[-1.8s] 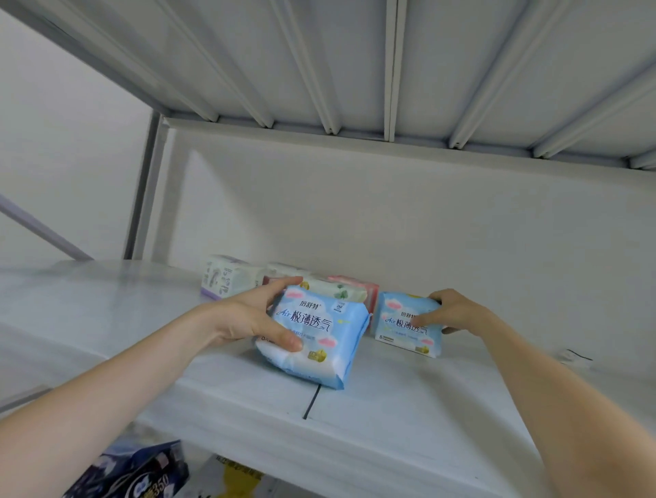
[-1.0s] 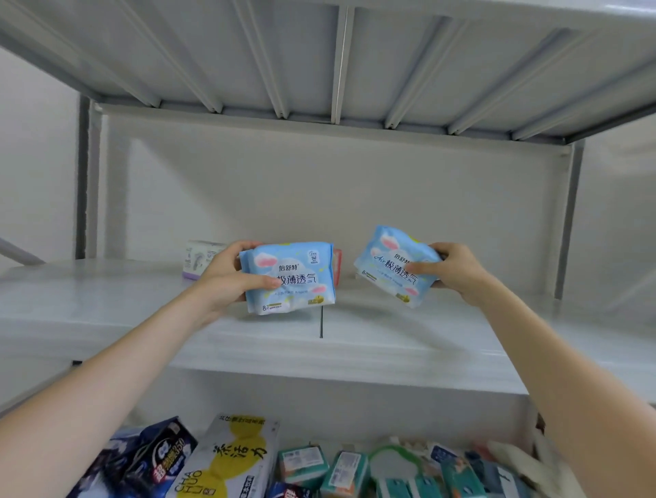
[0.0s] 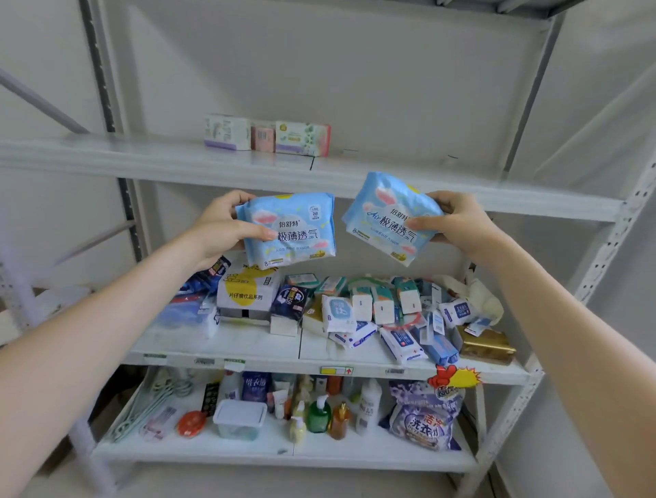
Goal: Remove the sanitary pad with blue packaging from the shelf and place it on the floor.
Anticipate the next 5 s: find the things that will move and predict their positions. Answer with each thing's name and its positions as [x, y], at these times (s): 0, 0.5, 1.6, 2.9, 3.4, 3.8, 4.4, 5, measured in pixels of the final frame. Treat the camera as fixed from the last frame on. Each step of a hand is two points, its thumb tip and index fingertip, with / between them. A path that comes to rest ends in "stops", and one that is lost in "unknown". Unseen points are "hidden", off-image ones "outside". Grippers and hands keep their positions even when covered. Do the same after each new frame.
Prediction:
blue sanitary pad pack: [289, 230] [287, 417] outside outside stops
blue sanitary pad pack: [393, 218] [385, 412] outside outside outside stops
left hand: [275, 238]/[265, 208] [270, 427]/[264, 388] outside outside outside outside outside outside
right hand: [407, 227]/[411, 207] [396, 421]/[402, 388] outside outside outside outside outside outside

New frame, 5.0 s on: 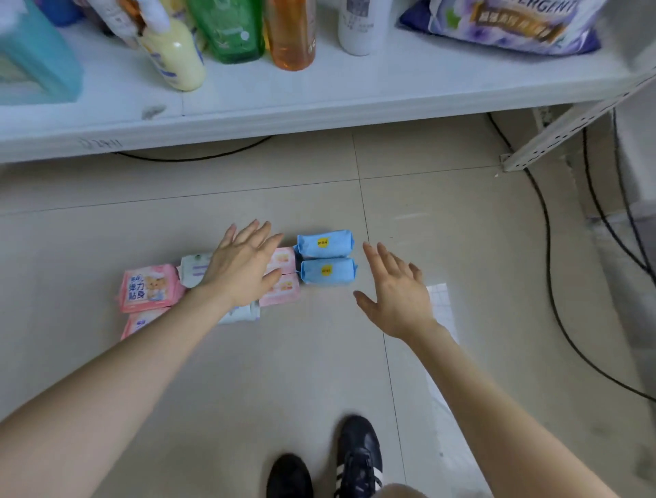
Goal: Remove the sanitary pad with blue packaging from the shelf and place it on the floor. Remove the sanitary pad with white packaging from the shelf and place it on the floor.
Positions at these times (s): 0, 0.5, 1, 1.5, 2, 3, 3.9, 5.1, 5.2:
left hand: [280, 265]/[279, 228] [132, 313]/[140, 192] unknown
right hand: [356, 289]/[370, 241] [381, 312]/[400, 168] unknown

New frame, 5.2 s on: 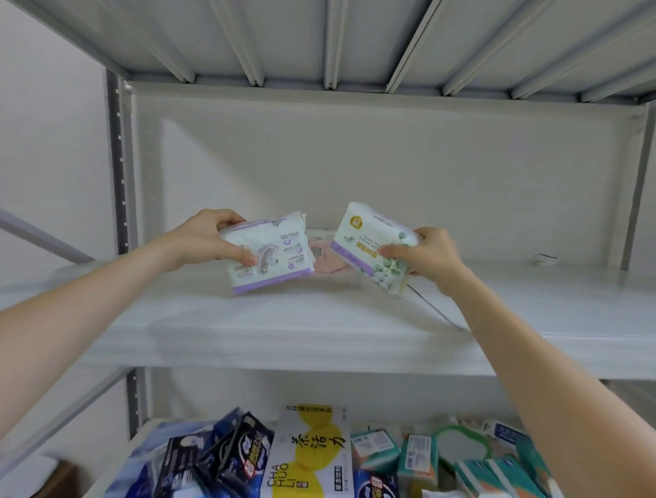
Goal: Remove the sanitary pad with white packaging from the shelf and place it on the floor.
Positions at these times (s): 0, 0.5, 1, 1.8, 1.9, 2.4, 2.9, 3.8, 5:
white and purple sanitary pad pack: [269, 253] [317, 263] outside hidden hidden hidden outside outside outside
white and purple sanitary pad pack: [374, 246] [501, 248] outside hidden hidden hidden hidden hidden hidden
left hand: [255, 264]/[252, 233] [301, 293]/[273, 233] unknown
right hand: [379, 253]/[395, 248] [511, 266]/[526, 251] outside unknown

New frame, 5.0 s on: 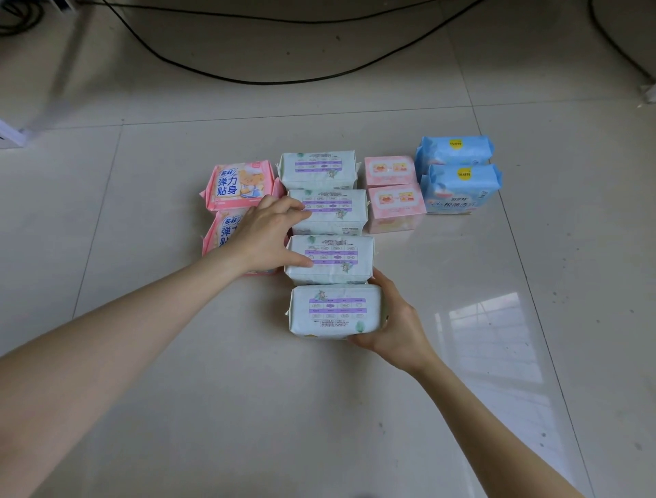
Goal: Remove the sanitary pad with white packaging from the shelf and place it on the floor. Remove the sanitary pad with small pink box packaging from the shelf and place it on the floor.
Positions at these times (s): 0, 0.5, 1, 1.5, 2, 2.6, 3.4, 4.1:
white and purple sanitary pad pack: [330, 259] [324, 238] stops
left hand: [312, 263]/[308, 209] [296, 264]/[290, 219] [223, 272]/[223, 161] unknown
right hand: [344, 334]/[365, 268] [371, 333]/[397, 263] [461, 325]/[466, 179] unknown

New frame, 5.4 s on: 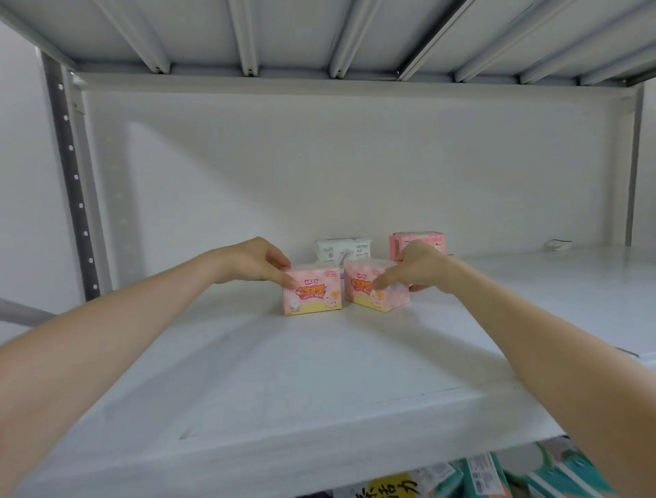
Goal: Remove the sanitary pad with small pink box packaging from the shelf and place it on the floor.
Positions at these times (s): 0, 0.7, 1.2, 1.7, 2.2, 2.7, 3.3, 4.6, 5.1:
small pink sanitary pad box: [313, 289] [356, 283] outside hidden hidden hidden outside outside outside
small pink sanitary pad box: [375, 285] [460, 282] outside hidden hidden hidden hidden outside outside
left hand: [297, 284]/[290, 265] [329, 280]/[318, 258] outside/[630, 310] unknown
right hand: [371, 288]/[393, 278] [473, 289]/[484, 273] outside unknown

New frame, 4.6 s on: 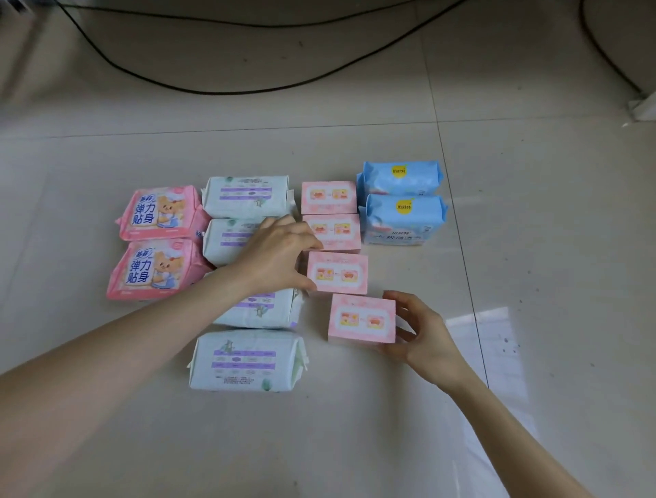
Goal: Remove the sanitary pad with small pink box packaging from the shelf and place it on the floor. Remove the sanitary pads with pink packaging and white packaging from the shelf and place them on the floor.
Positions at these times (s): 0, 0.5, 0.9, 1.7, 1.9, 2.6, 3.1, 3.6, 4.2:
small pink sanitary pad box: [337, 273] [335, 269] [334, 269] [329, 254] [329, 254] [329, 254] hidden hidden hidden
small pink sanitary pad box: [362, 319] [338, 312] [335, 313] [332, 309] [332, 309] [332, 309] hidden hidden hidden
left hand: [321, 286]/[323, 243] [318, 279]/[320, 236] [317, 279]/[320, 235] [240, 283]/[250, 227] [163, 230]/[195, 139] unknown
right hand: [380, 346]/[384, 301] [352, 331]/[360, 280] [347, 332]/[357, 283] [393, 318]/[392, 234] [438, 274]/[439, 124] unknown

